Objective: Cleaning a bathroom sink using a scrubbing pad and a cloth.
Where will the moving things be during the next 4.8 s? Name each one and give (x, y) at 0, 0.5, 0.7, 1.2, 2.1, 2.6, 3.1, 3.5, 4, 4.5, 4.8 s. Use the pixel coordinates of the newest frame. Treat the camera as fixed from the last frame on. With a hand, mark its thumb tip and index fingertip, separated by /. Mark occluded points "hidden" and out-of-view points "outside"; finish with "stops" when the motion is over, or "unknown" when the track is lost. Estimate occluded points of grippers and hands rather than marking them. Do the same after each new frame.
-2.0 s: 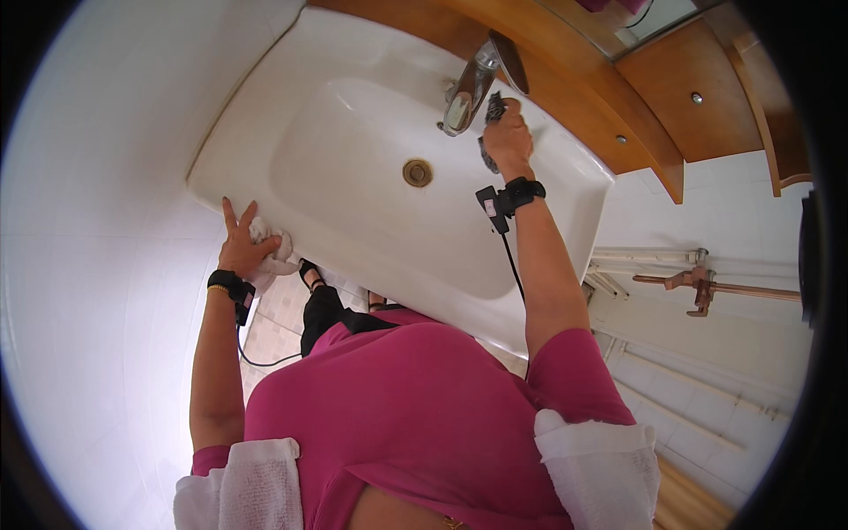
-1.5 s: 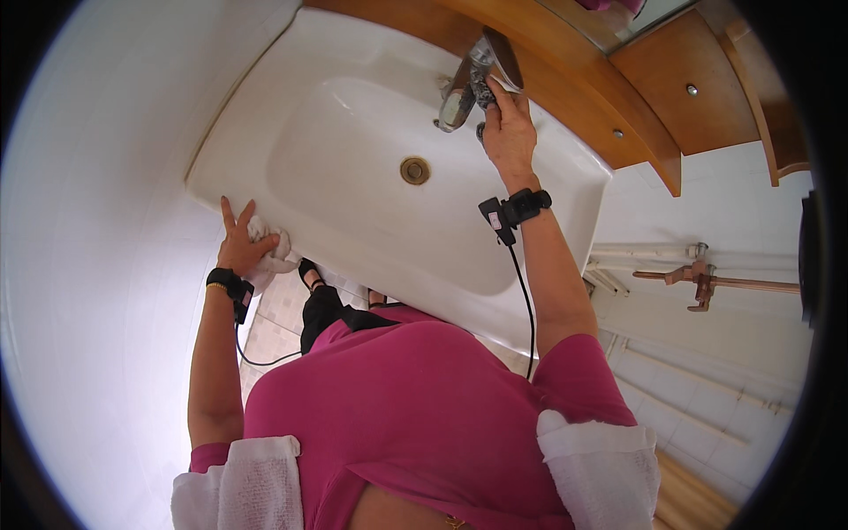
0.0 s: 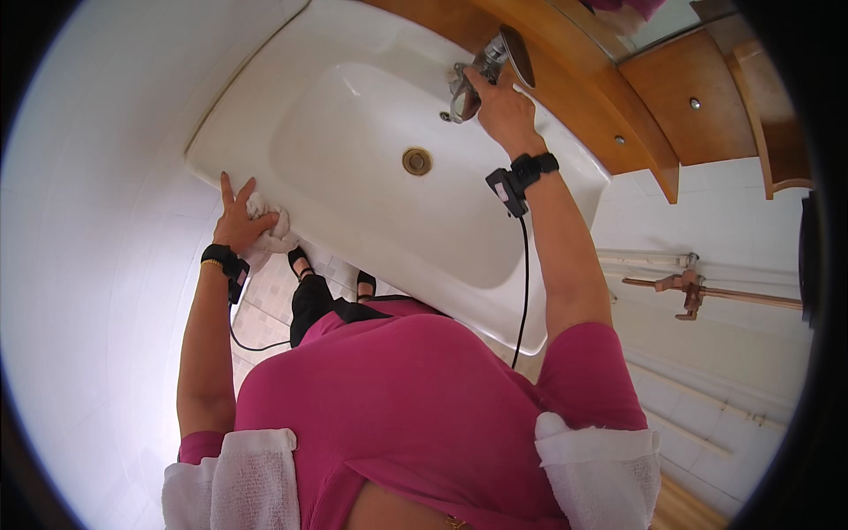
gray metallic scrubbing pad: (472, 90) (466, 91) (455, 100) (464, 83) (512, 58) (508, 55) (499, 40) (508, 55) (512, 62) (514, 76) (510, 73)
chrome faucet lever handle: (517, 56) (517, 56) (517, 56) (517, 56) (511, 41) stops
right hand: (488, 98)/(468, 71) (482, 104)/(464, 80) (476, 112)/(457, 88) (480, 97)/(468, 73) (517, 80)/(518, 54) (504, 71)/(512, 47) (491, 49)/(507, 32) (501, 67)/(515, 40) (505, 73)/(509, 40) (498, 60)/(512, 30) (502, 91)/(515, 52)

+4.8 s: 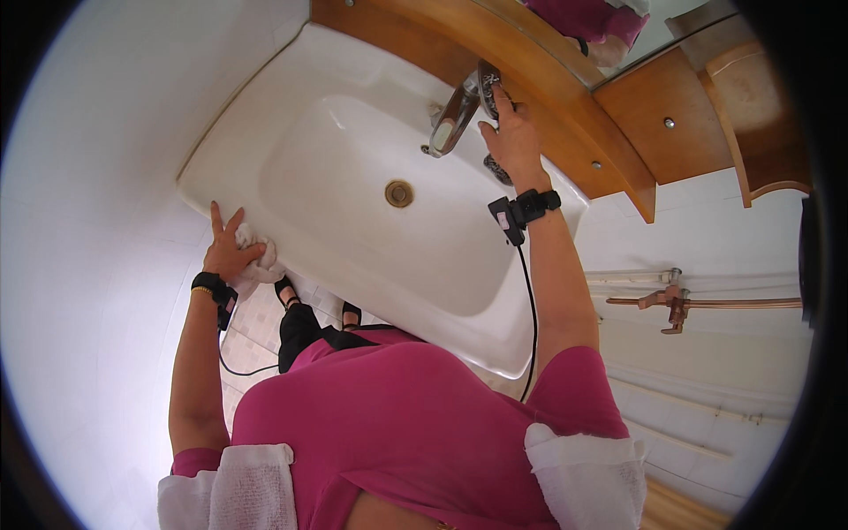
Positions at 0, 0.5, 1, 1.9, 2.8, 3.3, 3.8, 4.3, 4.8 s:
gray metallic scrubbing pad: (492, 106) (486, 106) (481, 99) (499, 117) (489, 84) (515, 124) (465, 62) (470, 63) (462, 75)
chrome faucet lever handle: (488, 72) (488, 72) (488, 72) (475, 74) (476, 67) (468, 64) (460, 64) (465, 61) (478, 71)
right hand: (484, 124)/(497, 84) (487, 122)/(490, 84) (493, 109)/(489, 76) (487, 91)/(502, 73) (475, 77)/(500, 71) (475, 83)/(488, 74) (458, 80)/(468, 71) (458, 69)/(480, 75) (447, 94)/(467, 81)

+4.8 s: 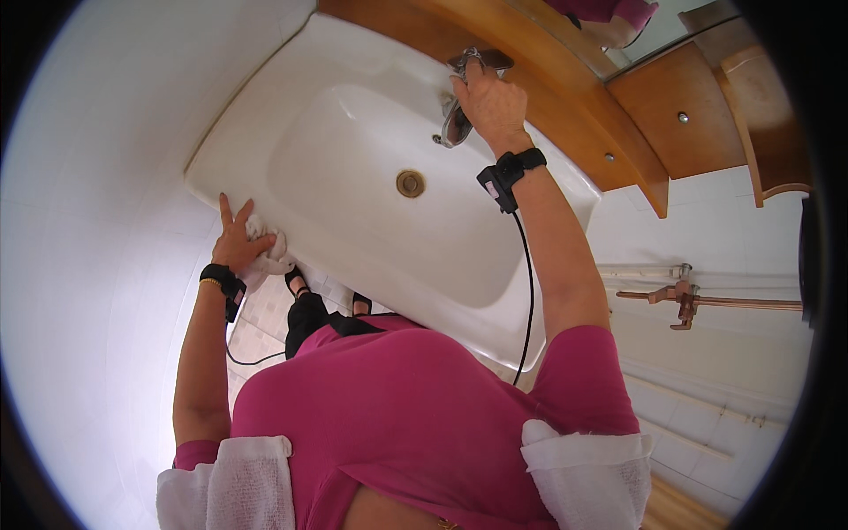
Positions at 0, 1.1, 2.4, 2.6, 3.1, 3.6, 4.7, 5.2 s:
gray metallic scrubbing pad: (469, 64) (465, 74) (481, 105) (482, 113) (485, 108) (496, 123) (479, 149) (481, 173)
white cloth: (269, 248) (268, 250) (250, 245) stops
left hand: (269, 241)/(248, 201) (270, 241)/(248, 202) (249, 235)/(230, 189) (249, 234)/(229, 192) (245, 236)/(227, 195) (246, 236)/(232, 186) stops
right hand: (454, 83)/(474, 70) (468, 87)/(469, 54) (470, 126)/(481, 108) (477, 110)/(488, 105) (482, 106)/(489, 103) (490, 102)/(500, 102) (481, 129)/(473, 109) (482, 139)/(470, 122)

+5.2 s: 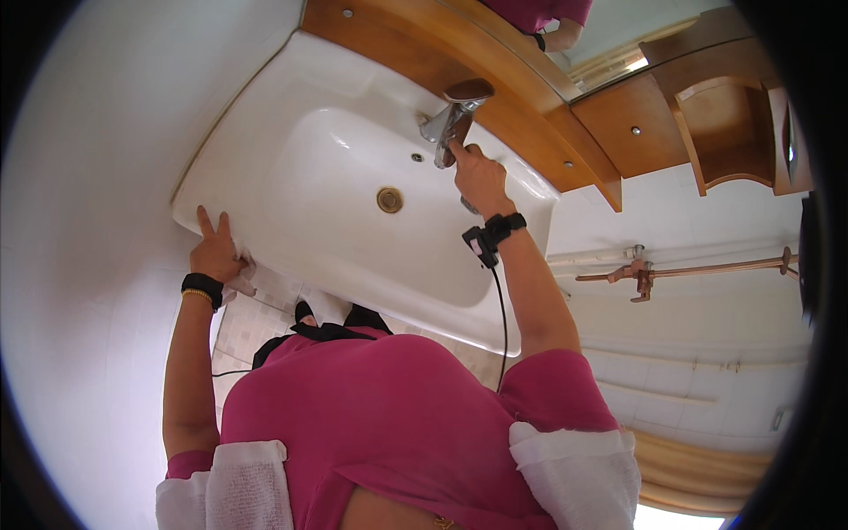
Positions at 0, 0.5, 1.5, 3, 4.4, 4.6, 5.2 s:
gray metallic scrubbing pad: (465, 188) (461, 197) (476, 179) (466, 179) (443, 136) (450, 142) (445, 134)
white cloth: (242, 276) (243, 275) (243, 275) (235, 282) (224, 293) stops
right hand: (465, 158)/(454, 143) (463, 164)/(453, 147) (468, 147)/(452, 129) (469, 164)/(469, 158) (449, 147)/(439, 132) (454, 153)/(447, 144) (447, 143)/(437, 133)

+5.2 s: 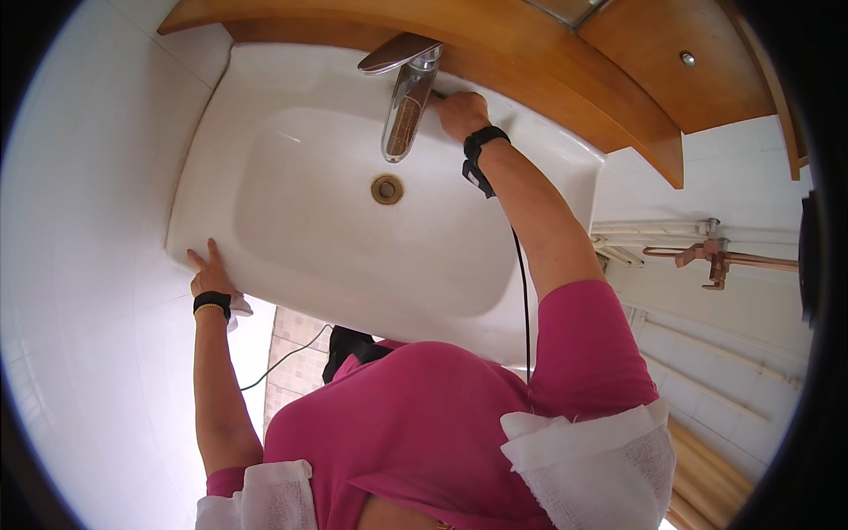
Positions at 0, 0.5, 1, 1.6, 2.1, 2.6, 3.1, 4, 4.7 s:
gray metallic scrubbing pad: (439, 97) (438, 99) (439, 103) (439, 119) (430, 107) (427, 115) (430, 101) (439, 112) (455, 108)
right hand: (443, 107)/(430, 97) (458, 114)/(442, 102) (455, 113)/(441, 105) (441, 107)/(430, 101) (441, 124)/(435, 118) (443, 130)/(432, 122) (439, 117)/(438, 116) (455, 127)/(443, 117) (470, 122)/(453, 109)

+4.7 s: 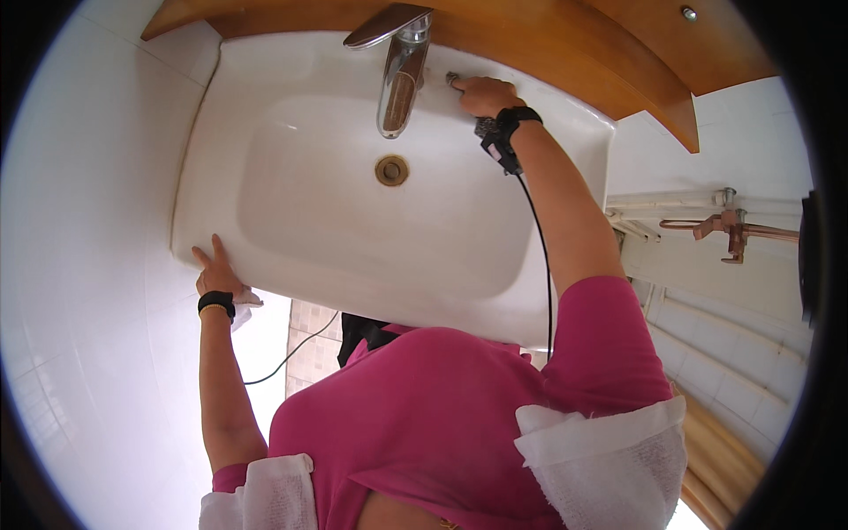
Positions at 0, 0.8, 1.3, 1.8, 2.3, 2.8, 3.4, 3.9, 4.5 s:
gray metallic scrubbing pad: (456, 83) (427, 82) (452, 54) (498, 68) (470, 40) (462, 50) (467, 51) (496, 65) (474, 64)
left hand: (236, 286)/(210, 235) (237, 286)/(210, 233) (237, 286)/(210, 234) (238, 288)/(210, 235) (244, 292)/(211, 236) (245, 297)/(211, 237) (252, 304)/(211, 238) unknown
right hand: (472, 96)/(454, 85) (435, 99)/(434, 98) (464, 75)/(449, 55) (515, 86)/(493, 64) (468, 49)/(468, 44) (468, 48)/(462, 43) (465, 43)/(463, 37) (498, 56)/(498, 52) (475, 51)/(476, 47)

